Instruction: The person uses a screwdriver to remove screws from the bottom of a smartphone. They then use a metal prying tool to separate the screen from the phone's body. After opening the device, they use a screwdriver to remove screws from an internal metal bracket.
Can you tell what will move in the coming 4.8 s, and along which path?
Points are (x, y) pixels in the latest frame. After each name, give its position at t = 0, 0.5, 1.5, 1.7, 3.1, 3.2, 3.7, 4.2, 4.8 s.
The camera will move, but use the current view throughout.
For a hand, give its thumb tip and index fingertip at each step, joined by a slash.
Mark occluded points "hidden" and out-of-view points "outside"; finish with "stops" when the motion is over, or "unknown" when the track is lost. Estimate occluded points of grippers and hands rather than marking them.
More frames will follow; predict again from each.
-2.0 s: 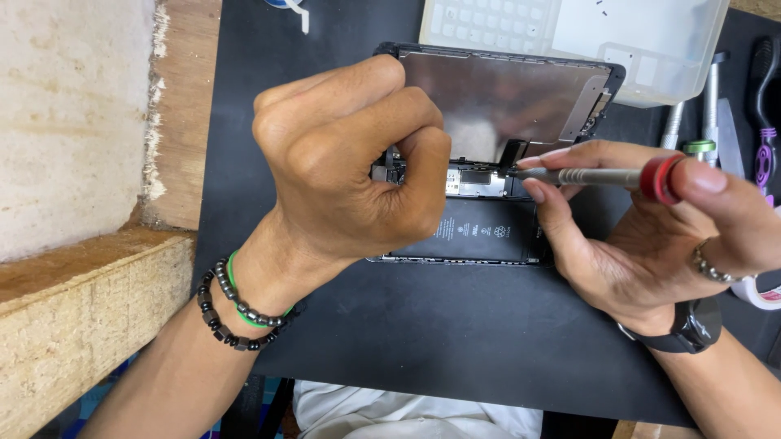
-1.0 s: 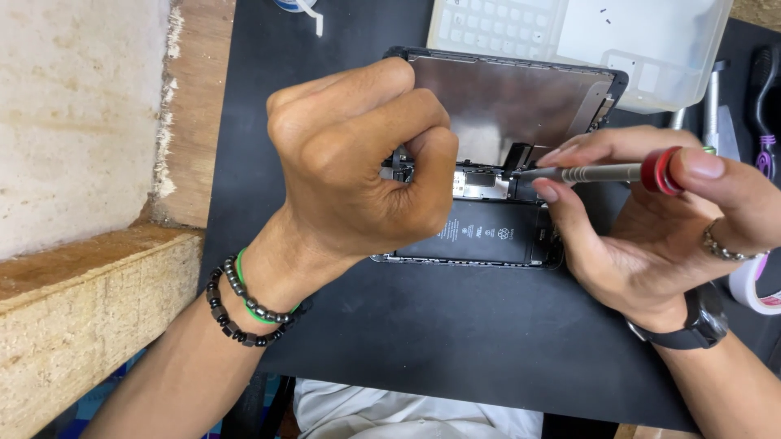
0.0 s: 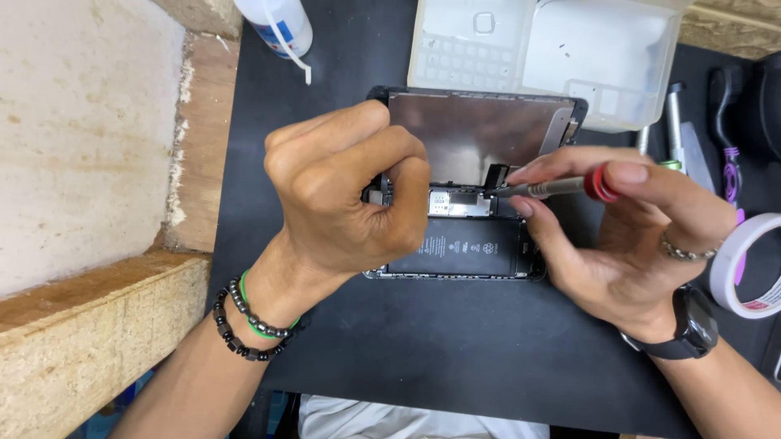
red-capped precision screwdriver: (555, 188) (551, 197) (551, 199) (542, 204) (561, 186) (565, 185) outside (723, 159) (680, 146)
left hand: (384, 152)/(398, 183) (383, 151)/(397, 185) (381, 153)/(390, 188) (381, 153)/(391, 186) (383, 153)/(396, 186) (382, 155)/(396, 186) (385, 140)/(421, 169) stops
right hand: (522, 196)/(582, 178) (508, 202)/(623, 182) (513, 195)/(546, 194) (510, 204)/(565, 196) (518, 182)/(587, 181) (520, 184)/(624, 166) (670, 144)/(769, 31) (659, 185)/(685, 98) (685, 197)/(718, 118)

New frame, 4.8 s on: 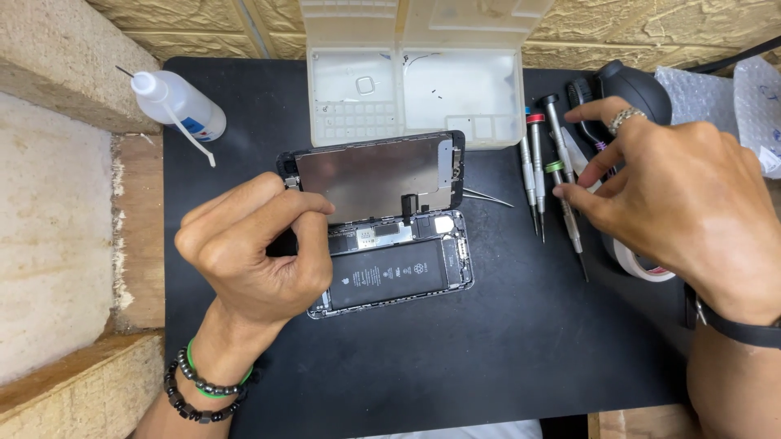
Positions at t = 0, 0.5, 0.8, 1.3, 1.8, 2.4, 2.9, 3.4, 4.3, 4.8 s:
black-capped precision screwdriver: (560, 144) (560, 144) (555, 134) (511, 154) (427, 206) (424, 207) (420, 208) (417, 210) (418, 224) (559, 124)
left hand: (288, 202)/(327, 216) (284, 200)/(325, 218) (283, 201)/(319, 222) (279, 212)/(298, 241) (283, 214)/(295, 245) (285, 214)/(294, 245) (285, 214)/(298, 243) (285, 214)/(298, 242) (285, 211)/(298, 242) (286, 203)/(310, 231)
right hand: (568, 191)/(576, 123) (570, 148)/(572, 108) (567, 141)/(568, 74) (504, 156)/(568, 89) (436, 199)/(487, 191) (433, 202)/(482, 193) (431, 203)/(473, 194) (427, 204)/(473, 197) (420, 224)/(449, 205) (550, 135)/(582, 37)

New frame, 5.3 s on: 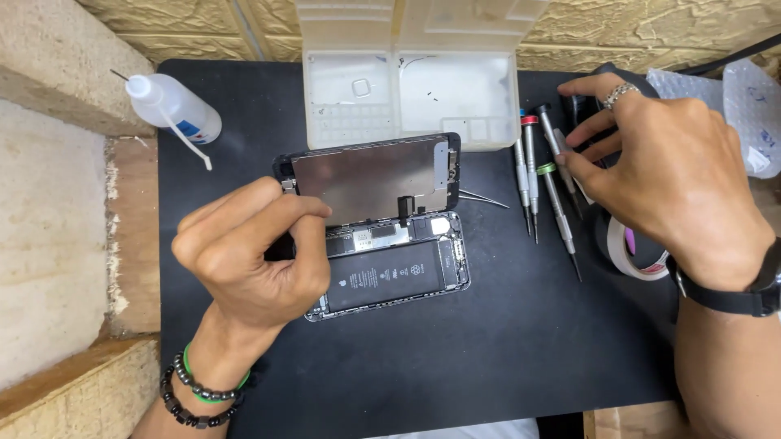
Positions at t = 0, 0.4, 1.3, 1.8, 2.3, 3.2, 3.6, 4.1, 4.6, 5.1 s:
black-capped precision screwdriver: (558, 151) (539, 140) stops
blue-capped precision screwdriver: (522, 176) (523, 168) (521, 151) (412, 204) (412, 217) (410, 245) (436, 236) (392, 237) (408, 226) (409, 219)
left hand: (282, 205)/(322, 219) (283, 204)/(324, 218) (289, 209)/(311, 235) (289, 208)/(314, 233) (290, 210)/(311, 236) (285, 208)/(305, 237) (287, 211)/(305, 236) stops
right hand: (579, 159)/(568, 97) (528, 185)/(547, 156) (536, 138)/(558, 59) (445, 189)/(494, 156) (441, 208)/(493, 185) (422, 251)/(455, 225) (462, 237)/(429, 233) (423, 240)/(471, 200) (435, 220)/(474, 201) (432, 215)/(474, 173)

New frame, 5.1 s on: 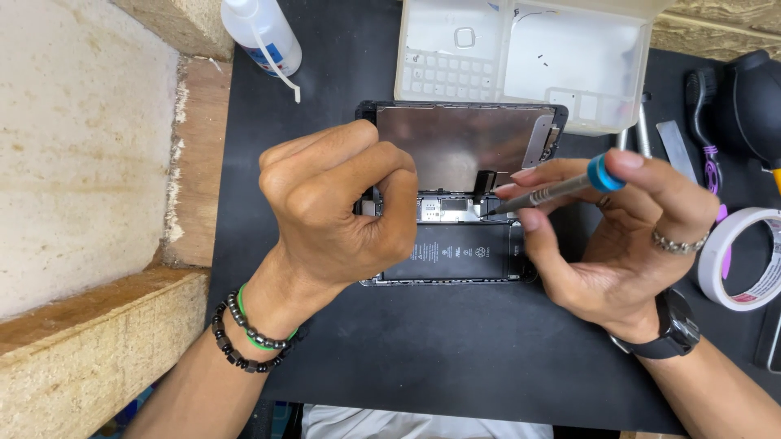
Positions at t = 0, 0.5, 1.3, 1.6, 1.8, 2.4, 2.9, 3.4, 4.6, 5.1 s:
blue-capped precision screwdriver: (555, 191) (574, 181) (696, 195) (693, 194) (699, 193) (699, 214) (560, 170) (553, 168) (542, 196) (549, 183)
left hand: (377, 161)/(394, 194) (381, 166)/(401, 190) (535, 316)/(579, 244) (556, 321)/(568, 239) (558, 317)/(541, 254) (478, 227)/(548, 182) (414, 227)/(413, 229) (423, 216)/(410, 230) (420, 216)/(413, 229) (418, 221)/(409, 230)
right hand: (522, 196)/(606, 154) (540, 187)/(651, 136) (659, 196)/outside (654, 196)/(780, 153) (657, 194)/outside (631, 215)/outside (511, 175)/(633, 130) (505, 176)/(622, 123) (501, 207)/(603, 177) (510, 200)/(606, 162)

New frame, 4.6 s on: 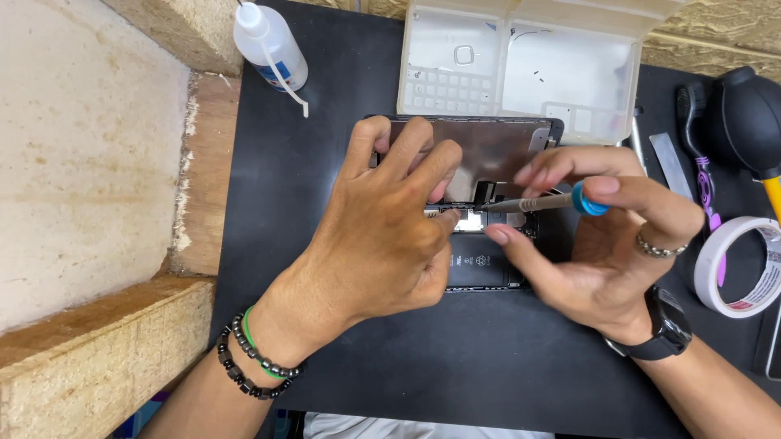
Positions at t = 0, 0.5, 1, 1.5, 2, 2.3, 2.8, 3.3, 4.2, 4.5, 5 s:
blue-capped precision screwdriver: (543, 204) (549, 191) (547, 182) (585, 163) (699, 195) (694, 193) (695, 195) (771, 199) (518, 179) (506, 184) (503, 187)
left hand: (424, 224)/(417, 236) (422, 227)/(414, 236) (422, 226)/(422, 233) (418, 227)/(444, 220) (532, 307)/(579, 234) (564, 312)/(589, 230) (571, 319)/(587, 238) (572, 312)/(587, 233) (401, 216)/(391, 208) (405, 149)/(387, 170) (402, 148)/(391, 184)
right hand: (503, 214)/(601, 185) (512, 207)/(603, 171) (511, 197)/(601, 156) (542, 183)/(671, 120) (659, 204)/outside (646, 208)/(773, 158) (642, 209)/(767, 159) (707, 197)/outside (471, 198)/(574, 143) (462, 203)/(553, 154) (463, 202)/(555, 158)

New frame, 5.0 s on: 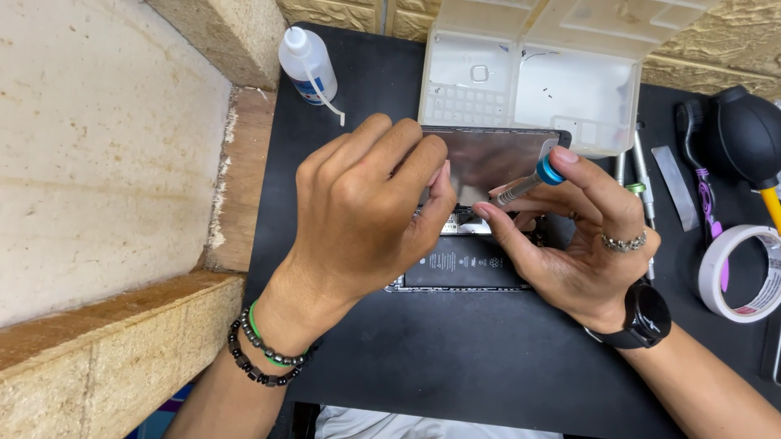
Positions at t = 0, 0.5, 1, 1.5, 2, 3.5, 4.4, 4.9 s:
blue-capped precision screwdriver: (519, 189) (504, 206) (512, 215) (522, 212) (510, 217) (513, 211) (520, 202) (565, 186)
left hand: (429, 152)/(420, 183) (424, 153)/(415, 185) (428, 155)/(412, 191) (433, 144)/(414, 186) (434, 151)/(415, 191) (447, 147)/(424, 175) stops
right hand: (480, 204)/(566, 161) (476, 218)/(541, 194) (490, 221)/(566, 191) (487, 221)/(569, 193) (487, 230)/(554, 197) (490, 225)/(559, 183) (500, 215)/(567, 172) (530, 197)/(632, 147)

